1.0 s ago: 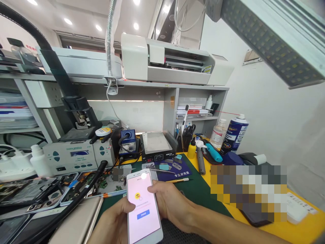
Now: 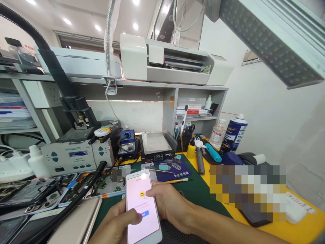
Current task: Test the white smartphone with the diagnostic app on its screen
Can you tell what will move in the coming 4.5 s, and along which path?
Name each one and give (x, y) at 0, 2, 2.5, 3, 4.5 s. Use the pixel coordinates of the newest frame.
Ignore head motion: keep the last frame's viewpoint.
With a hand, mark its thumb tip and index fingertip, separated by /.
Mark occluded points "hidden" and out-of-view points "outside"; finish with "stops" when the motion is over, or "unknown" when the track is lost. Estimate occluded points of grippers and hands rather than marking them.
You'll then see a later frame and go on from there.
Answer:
right hand: (147, 194)/(135, 190) (144, 188)/(136, 193) (147, 182)/(132, 196) (147, 188)/(137, 190) (145, 184)/(136, 196)

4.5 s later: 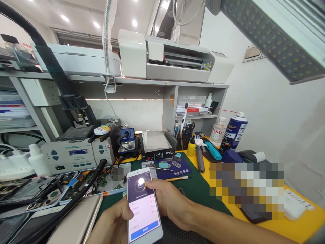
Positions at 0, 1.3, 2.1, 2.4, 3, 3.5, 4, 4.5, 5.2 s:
right hand: (145, 182)/(136, 194) (145, 189)/(134, 191) (146, 197)/(140, 193) (144, 200)/(141, 194) (142, 201)/(136, 194) (143, 187)/(135, 194) stops

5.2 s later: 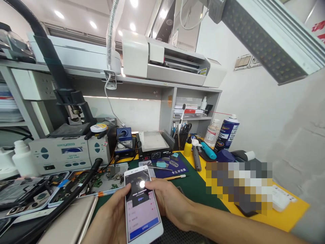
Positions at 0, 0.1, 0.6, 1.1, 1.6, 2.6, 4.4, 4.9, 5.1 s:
left hand: (144, 185)/(150, 184) (144, 187)/(150, 184) (145, 187)/(149, 185) (140, 181)/(150, 184) (144, 186)/(149, 185) (143, 186)/(150, 182) (136, 196)/(152, 181) (138, 194)/(151, 182) (141, 196)/(154, 186)
right hand: (145, 184)/(135, 191) (145, 183)/(136, 192) (144, 182)/(134, 190) (144, 183)/(134, 192) (144, 184)/(134, 191) (145, 184)/(135, 191) (145, 187)/(140, 190) (146, 189)/(139, 191) (147, 193)/(139, 192)

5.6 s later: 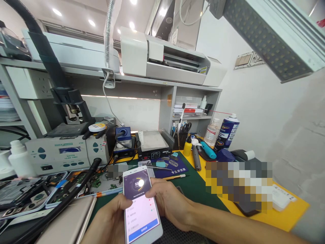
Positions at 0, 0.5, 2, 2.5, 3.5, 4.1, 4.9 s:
left hand: (139, 197)/(153, 188) (139, 198)/(152, 186) (138, 205)/(152, 187) (138, 205)/(151, 190) (140, 200)/(150, 190) (139, 199)/(150, 188) (140, 205)/(152, 189)
right hand: (147, 197)/(135, 191) (146, 192)/(137, 192) (146, 216)/(134, 197) (148, 210)/(135, 194) (144, 193)/(136, 194) stops

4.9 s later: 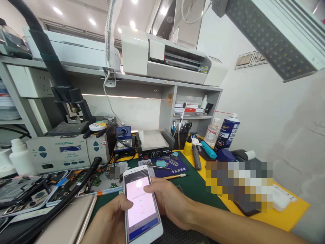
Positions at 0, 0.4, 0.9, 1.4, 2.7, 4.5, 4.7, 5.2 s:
right hand: (144, 191)/(135, 191) (147, 213)/(134, 193) (148, 208)/(135, 193) (144, 195)/(135, 191) (146, 193)/(134, 191) (144, 187)/(137, 192) (145, 194)/(137, 191) (148, 202)/(137, 191)

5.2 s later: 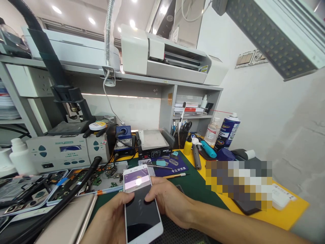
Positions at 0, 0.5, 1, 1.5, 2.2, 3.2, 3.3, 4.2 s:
left hand: (139, 196)/(150, 184) (141, 195)/(149, 182) (140, 190)/(149, 182) (138, 190)/(147, 184) (139, 203)/(151, 192) (141, 215)/(149, 191) (139, 212)/(151, 192) (138, 206)/(149, 193)
right hand: (148, 201)/(137, 191) (145, 196)/(136, 191) (138, 231)/(133, 190) (146, 206)/(135, 192) (151, 191)/(142, 181) (150, 199)/(142, 183) (150, 199)/(140, 184) (148, 199)/(139, 184)

